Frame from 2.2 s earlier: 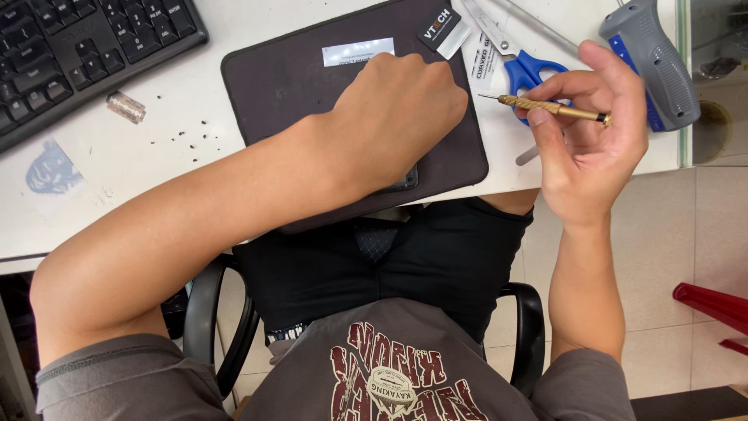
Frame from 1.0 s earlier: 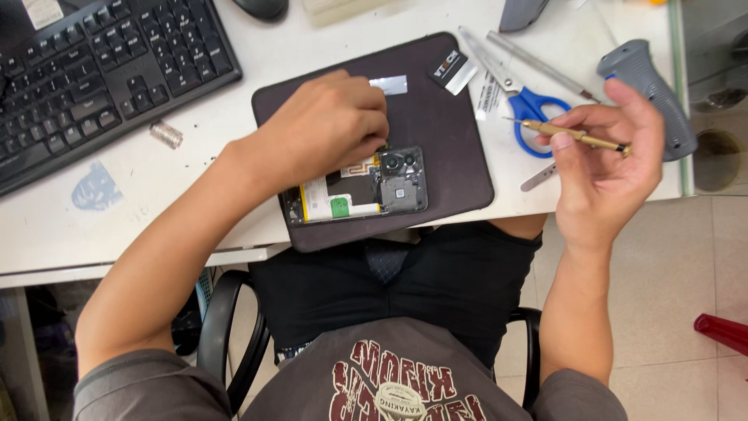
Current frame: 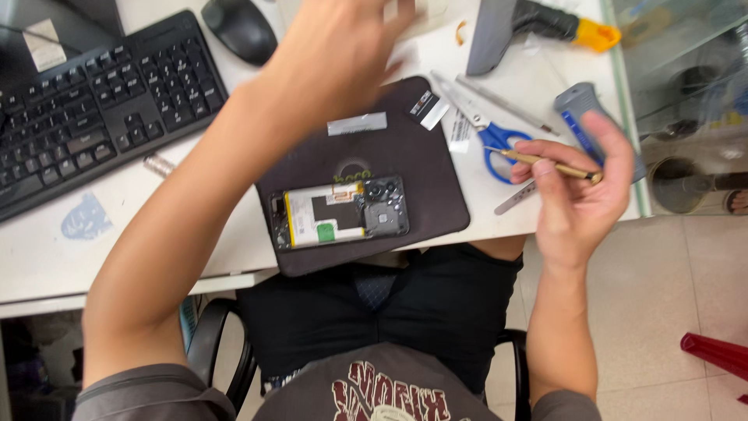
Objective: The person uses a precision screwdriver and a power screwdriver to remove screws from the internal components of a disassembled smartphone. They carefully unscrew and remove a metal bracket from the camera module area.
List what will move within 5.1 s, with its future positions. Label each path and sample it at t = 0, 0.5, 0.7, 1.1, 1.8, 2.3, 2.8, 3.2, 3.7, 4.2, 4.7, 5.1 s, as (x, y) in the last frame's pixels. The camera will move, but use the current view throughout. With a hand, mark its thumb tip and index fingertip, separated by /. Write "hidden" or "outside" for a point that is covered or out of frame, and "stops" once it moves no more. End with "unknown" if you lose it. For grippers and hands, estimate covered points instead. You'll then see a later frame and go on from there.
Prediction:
gold precision screwdriver: (547, 164) (450, 177) (445, 178) (442, 179) hidden hidden (407, 188) (422, 189) (441, 169) (432, 171) (417, 171) (406, 186)
left hand: (399, 117)/(409, 60) (362, 243)/(353, 168) (362, 244)/(349, 173) (362, 244)/(349, 175) (362, 243)/(348, 176) (362, 244)/(348, 178) (360, 245)/(348, 181) (385, 226)/(380, 194) (368, 223)/(386, 200) (372, 225)/(388, 196) (374, 225)/(392, 193) (373, 226)/(395, 193)
right hand: (533, 156)/(588, 114) (438, 179)/(475, 133) (434, 180)/(463, 138) (429, 181)/(455, 140) (387, 192)/(371, 162) (393, 200)/(369, 150) (400, 207)/(383, 140) (420, 198)/(406, 134) (439, 170)/(467, 123) (426, 171)/(444, 126) (412, 172)/(422, 130) (390, 189)/(395, 158)

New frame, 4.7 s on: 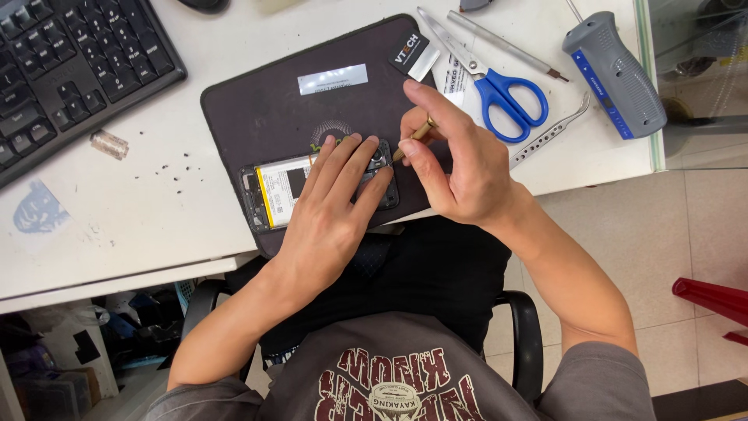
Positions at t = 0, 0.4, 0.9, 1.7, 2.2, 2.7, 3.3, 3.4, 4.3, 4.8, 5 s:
gold precision screwdriver: (413, 139) (400, 157) (404, 140) (401, 131) (402, 131) (403, 123) (418, 114) (425, 111) (507, 82) (521, 74) (511, 78)
left hand: (366, 202)/(385, 165) (366, 203)/(388, 164) (369, 205)/(385, 166) (369, 203)/(382, 169) (369, 198)/(382, 167) (368, 200)/(382, 168) (366, 201)/(385, 162) (370, 197)/(383, 157) (376, 171)/(385, 152) unknown
right hand: (406, 140)/(416, 88) (382, 161)/(385, 126) (393, 154)/(374, 98) (395, 143)/(375, 80) (394, 148)/(382, 85) (392, 138)/(384, 70) (417, 130)/(418, 52) (422, 125)/(427, 46) (499, 96)/(542, 11) (509, 86)/(560, 2) (507, 89)/(552, 8)

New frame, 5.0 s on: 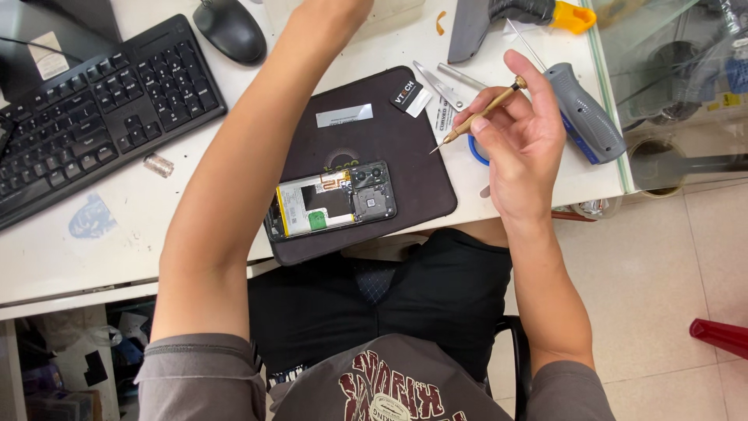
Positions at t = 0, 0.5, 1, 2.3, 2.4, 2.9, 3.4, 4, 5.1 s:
gold precision screwdriver: (480, 115) (429, 160) (408, 161) (364, 181) (360, 187) (369, 184) (424, 168) (493, 153) (512, 148)
right hand: (476, 123)/(508, 63) (418, 161)/(442, 113) (398, 165)/(414, 121) (370, 192)/(328, 151) (377, 194)/(322, 154) (380, 200)/(334, 148) (420, 175)/(404, 126) (480, 156)/(511, 110) (498, 146)/(534, 111)

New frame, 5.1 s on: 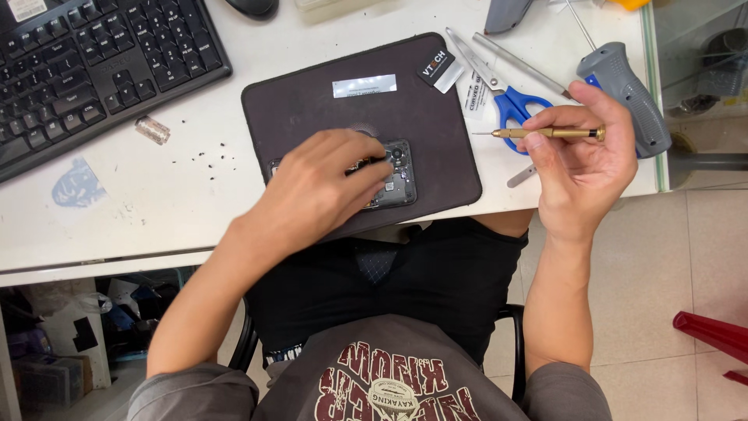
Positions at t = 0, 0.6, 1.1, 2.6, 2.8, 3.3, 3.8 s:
gold precision screwdriver: (545, 133) (432, 144) (422, 143) (429, 131) (430, 123) (437, 115) (443, 120)
left hand: (378, 188)/(384, 170) (370, 190)/(390, 166) (370, 193)/(389, 166) (373, 190)/(389, 167) (373, 190)/(389, 167) (380, 186)/(389, 158) (397, 174)/(391, 158)
right hand: (530, 131)/(574, 93) (418, 143)/(443, 91) (401, 145)/(422, 94) (421, 135)/(420, 76) (411, 136)/(423, 71) (423, 127)/(439, 61) (433, 128)/(452, 65)

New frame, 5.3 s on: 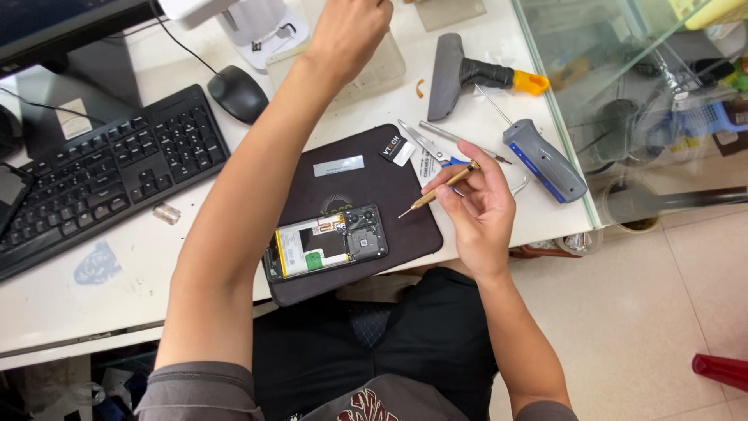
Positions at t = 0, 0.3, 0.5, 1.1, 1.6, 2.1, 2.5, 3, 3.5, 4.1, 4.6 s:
gold precision screwdriver: (442, 189) (442, 186) (424, 198) (371, 200) (395, 190) stops
gray and blue power screwdriver: (545, 160) (545, 160) (545, 160) (545, 160) (545, 160) (545, 160) (545, 160) (534, 164) (468, 261) (438, 279) (435, 280)
left hand: (373, 22)/(372, 20) (375, 43)/(362, 41) (355, 221)/(354, 180) (333, 261)/(322, 216) (334, 260)/(320, 214) (332, 260)/(311, 207) (333, 259)/(310, 206) (335, 258)/(311, 204) (340, 259)/(318, 206) (347, 259)/(324, 209) (347, 261)/(325, 210)
right hand: (440, 189)/(459, 144) (445, 187)/(470, 141) (421, 196)/(455, 155) (392, 198)/(406, 163) (403, 201)/(399, 170) (481, 144)/(477, 128) (477, 172)/(473, 162) (513, 167)/(536, 139) (449, 267)/(460, 212) (421, 289)/(434, 233) (421, 291)/(433, 237)

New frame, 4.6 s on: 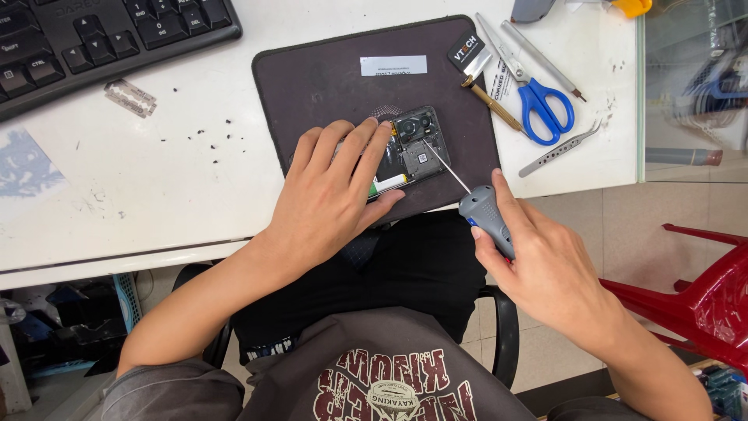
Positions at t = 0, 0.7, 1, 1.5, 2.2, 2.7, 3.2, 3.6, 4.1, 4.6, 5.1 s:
gold precision screwdriver: (492, 105) (492, 105) (492, 105) (492, 105) (492, 105) (492, 105) (492, 105) (489, 88) (463, 96) (445, 104) hidden
gray and blue power screwdriver: (493, 225) (487, 227) (486, 226) (492, 232) (499, 268) (626, 164) (623, 82) (636, 99) stops
left hand: (393, 193)/(381, 126) (395, 192)/(382, 124) (396, 193)/(382, 125) (402, 196)/(384, 129) (410, 196)/(405, 196) (179, 150)/(164, 122) (320, 191)/(307, 139) (372, 198)/(383, 129) (374, 197)/(381, 122) stops
right hand: (476, 235)/(496, 174) (473, 237)/(489, 175) (471, 236)/(488, 174) (477, 244)/(489, 180) (482, 276)/(491, 211) (591, 167)/(633, 126) (595, 98)/(627, 51) (492, 105)/(499, 92) (440, 118)/(480, 64) (423, 133)/(472, 65) (415, 161)/(412, 145)

